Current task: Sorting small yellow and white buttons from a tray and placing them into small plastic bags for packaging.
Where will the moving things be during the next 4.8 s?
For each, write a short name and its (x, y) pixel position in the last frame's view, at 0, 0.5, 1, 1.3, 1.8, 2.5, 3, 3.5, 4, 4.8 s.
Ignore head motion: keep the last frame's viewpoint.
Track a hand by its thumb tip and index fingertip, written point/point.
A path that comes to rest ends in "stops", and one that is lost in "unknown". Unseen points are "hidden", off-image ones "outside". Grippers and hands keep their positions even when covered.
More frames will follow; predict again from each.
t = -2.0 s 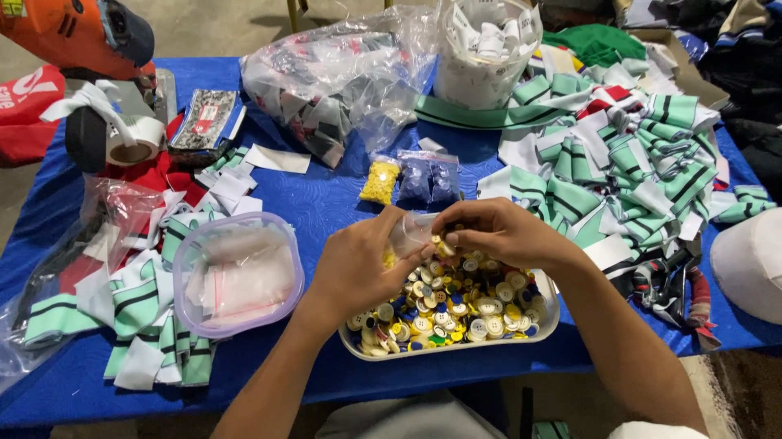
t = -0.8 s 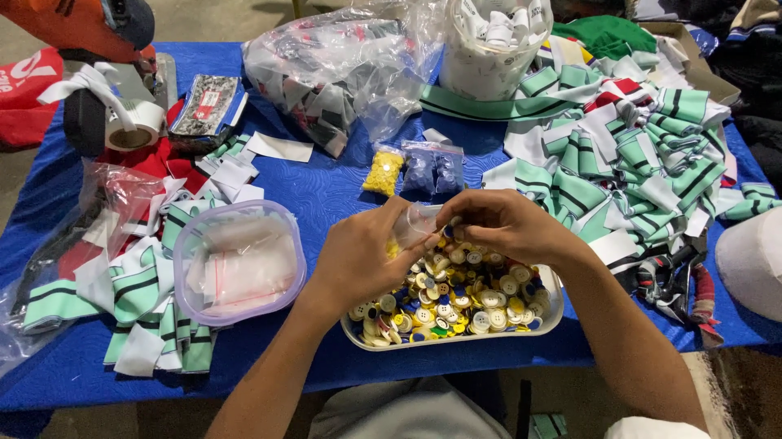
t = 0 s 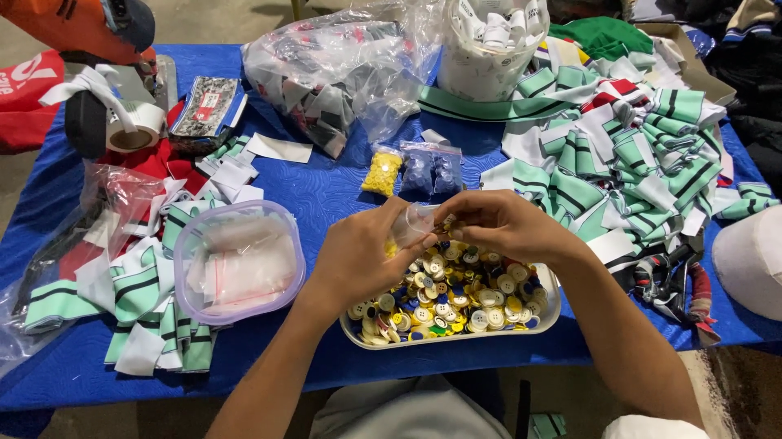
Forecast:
small clear plastic bag partly filled with yellow buttons: (409, 227) (409, 228) (412, 231) (416, 236) stops
left hand: (431, 243)/(411, 223) (431, 245)/(411, 223) (428, 251)/(409, 227) (430, 256)/(414, 227) (429, 265)/(422, 232) (432, 259)/(421, 228) (430, 256)/(419, 226) (427, 255)/(415, 226) (426, 262)/(418, 227) (436, 255)/(425, 226)
right hand: (460, 235)/(436, 221) (458, 225)/(438, 211) (457, 223)/(446, 205) (459, 223)/(449, 208) (453, 235)/(446, 227) (453, 216)/(438, 205) (459, 223)/(435, 212) (456, 230)/(441, 215) (452, 231)/(442, 221) (480, 242)/(462, 218)

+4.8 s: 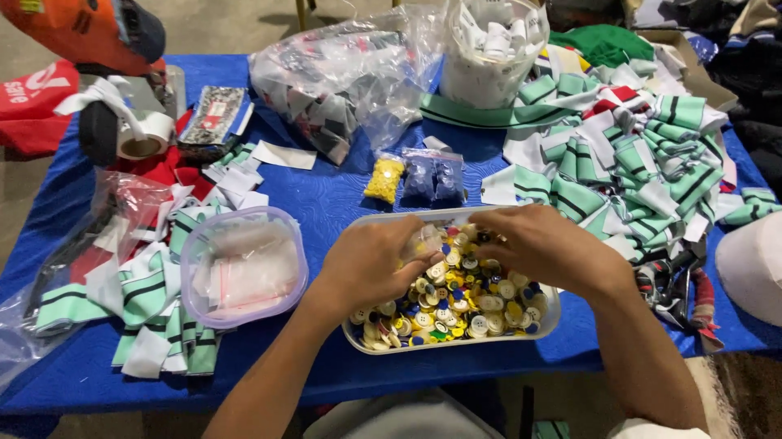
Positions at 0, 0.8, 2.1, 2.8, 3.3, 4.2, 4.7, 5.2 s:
right hand: (481, 249)/(463, 225) (460, 249)/(446, 235) (455, 249)/(444, 245) (460, 237)/(438, 228) (455, 263)/(432, 250) (455, 242)/(434, 231) (465, 242)/(435, 230) (451, 261)/(431, 252)

